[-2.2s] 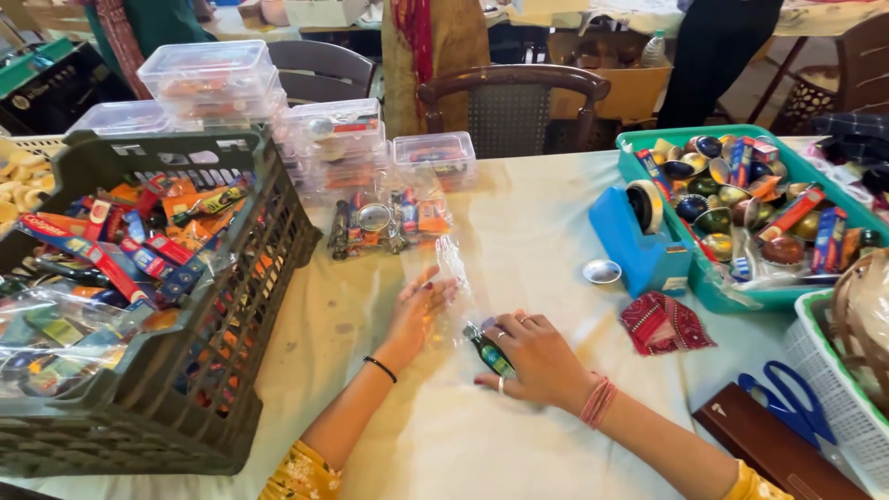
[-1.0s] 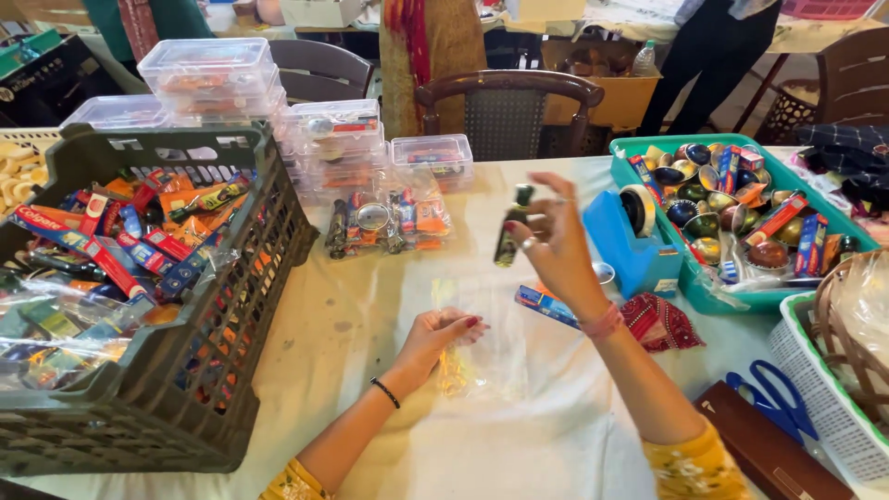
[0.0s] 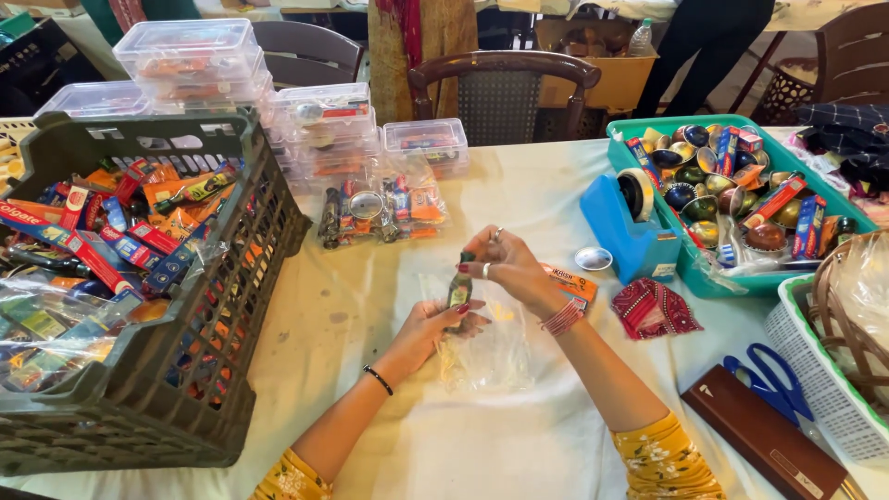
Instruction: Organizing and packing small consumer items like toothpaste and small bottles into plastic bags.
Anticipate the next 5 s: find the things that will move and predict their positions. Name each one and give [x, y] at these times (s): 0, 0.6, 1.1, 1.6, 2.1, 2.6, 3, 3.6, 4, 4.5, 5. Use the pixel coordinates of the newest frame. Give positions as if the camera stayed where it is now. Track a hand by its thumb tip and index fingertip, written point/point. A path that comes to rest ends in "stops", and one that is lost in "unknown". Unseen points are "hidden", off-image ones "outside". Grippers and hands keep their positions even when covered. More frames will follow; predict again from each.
clear plastic bag: [479, 336] [476, 348] [502, 299] [507, 290] [509, 292] [509, 294] [503, 300] [498, 296] [491, 296] [494, 299] [499, 336]
small dark green bottle: [460, 293] [448, 350] [479, 291] [486, 293] [492, 292] [482, 284] [478, 281] [472, 277] [468, 277] [462, 283] [458, 317]
left hand: [461, 308]/[480, 306] [445, 293]/[470, 303] [465, 311]/[479, 312] [465, 315]/[484, 303] [471, 316]/[490, 312] [450, 299]/[471, 287] [461, 312]/[448, 275] [461, 304]/[466, 301] [459, 301]/[468, 299] [463, 306]/[471, 295] [470, 314]/[483, 310]
right hand: [468, 269]/[471, 253] [461, 308]/[460, 306] [506, 258]/[501, 255] [519, 257]/[511, 252] [508, 262]/[511, 251] [521, 268]/[502, 245] [503, 274]/[510, 251] [503, 266]/[504, 247] [501, 265]/[505, 256] [530, 272]/[490, 247] [501, 293]/[477, 279]

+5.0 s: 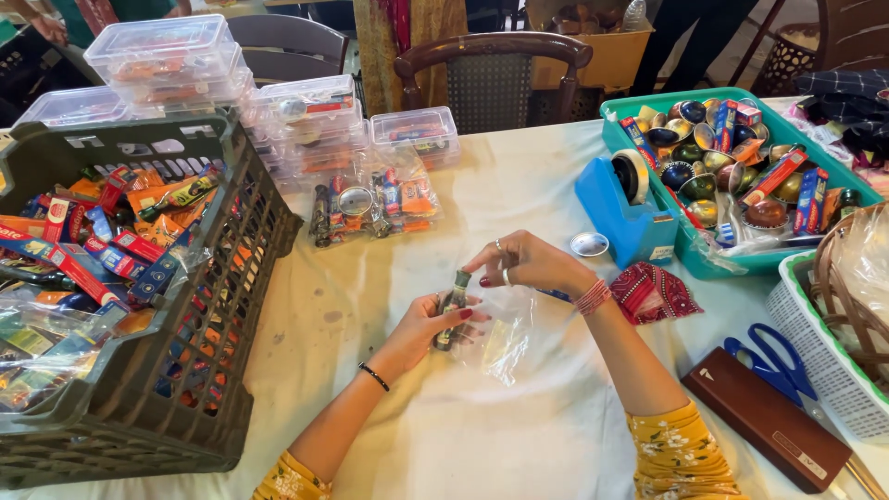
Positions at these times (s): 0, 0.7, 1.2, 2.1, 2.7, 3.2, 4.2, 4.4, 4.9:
clear plastic bag: [493, 328] [474, 293] [473, 294] [476, 297] [478, 299] [482, 306] [488, 311] stops
small blue and red toothpaste box: [554, 293] [544, 285] [549, 227] [560, 214] [556, 207] [503, 215] [485, 249] [481, 256] [476, 274]
left hand: [463, 308]/[477, 302] [451, 299]/[455, 291] [454, 301]/[456, 292] [462, 312]/[462, 291] [468, 315]/[462, 296] [469, 320]/[464, 299] stops
right hand: [493, 285]/[467, 272] [525, 277]/[520, 265] [544, 207]/[539, 195] [550, 196]/[544, 185] [553, 209]/[547, 183] [508, 227]/[513, 200] [498, 231]/[509, 197] [494, 240]/[497, 214] [485, 246]/[495, 234]

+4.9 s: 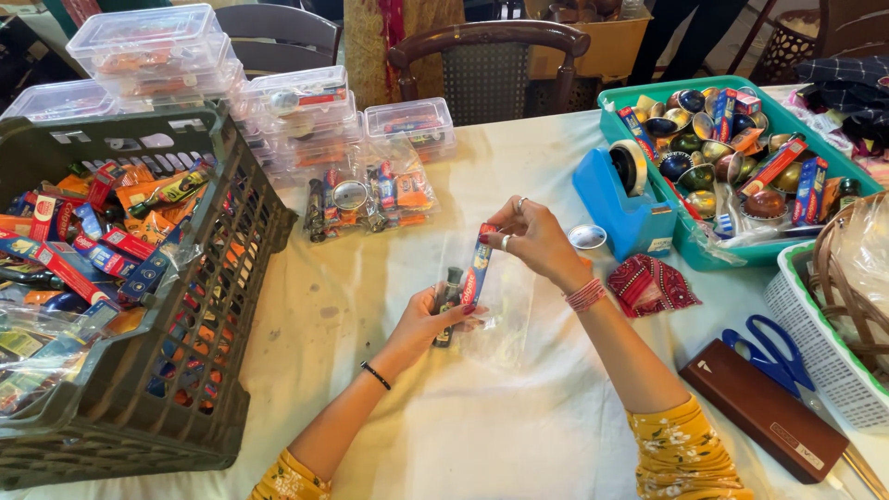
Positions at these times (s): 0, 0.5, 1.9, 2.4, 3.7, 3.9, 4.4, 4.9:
clear plastic bag: [486, 306] [481, 299] [434, 263] [437, 266] [471, 300] stops
small dark green bottle: [447, 307] [442, 304] [417, 289] [420, 293] [435, 309] stops
small blue and red toothpaste box: [476, 268] [461, 300] [434, 279] [435, 282] [453, 310] stops
orange sachet: [555, 261] [555, 261] [555, 261] [555, 261] [506, 202] [491, 199] [490, 235] [481, 269]
left hand: [463, 305]/[467, 296] [462, 302]/[465, 295] [433, 277]/[431, 263] [437, 282]/[436, 271] [463, 306]/[463, 292] stops
right hand: [485, 239]/[494, 228] [472, 245]/[469, 249] [464, 295]/[456, 288] [469, 298]/[458, 291] [524, 200]/[537, 185] [508, 201]/[523, 188] [504, 209]/[508, 209] [492, 237]/[496, 240]

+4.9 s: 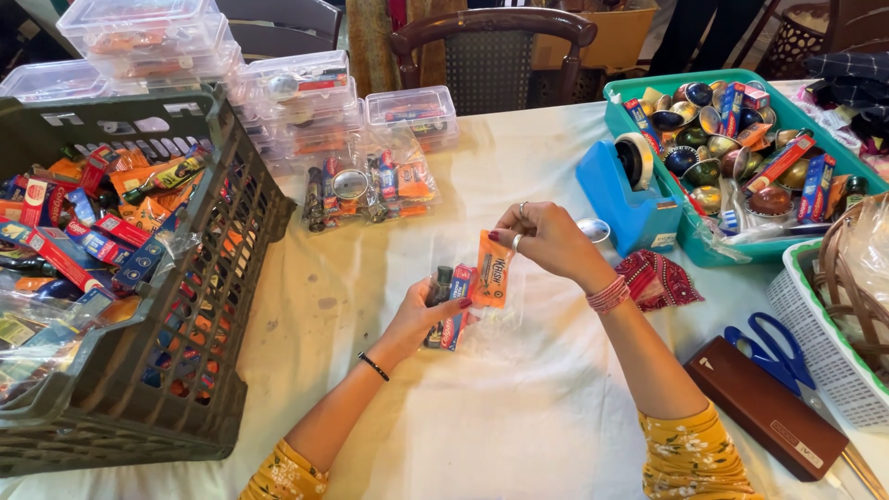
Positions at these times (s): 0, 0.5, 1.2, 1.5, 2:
clear plastic bag: [476, 299] [474, 296] [465, 284] stops
small blue and red toothpaste box: [457, 307] [454, 305] [454, 293] stops
orange sachet: [492, 269] [489, 302] [485, 298] [483, 293] [480, 301]
left hand: [464, 301]/[464, 286] [462, 299]/[461, 286] [456, 287]/[455, 278] [450, 282]/[451, 272] [445, 289]/[447, 275]
right hand: [497, 235]/[500, 237] [494, 229]/[501, 257] [496, 220]/[507, 224] [531, 248]/[523, 240] [494, 318]/[498, 308]

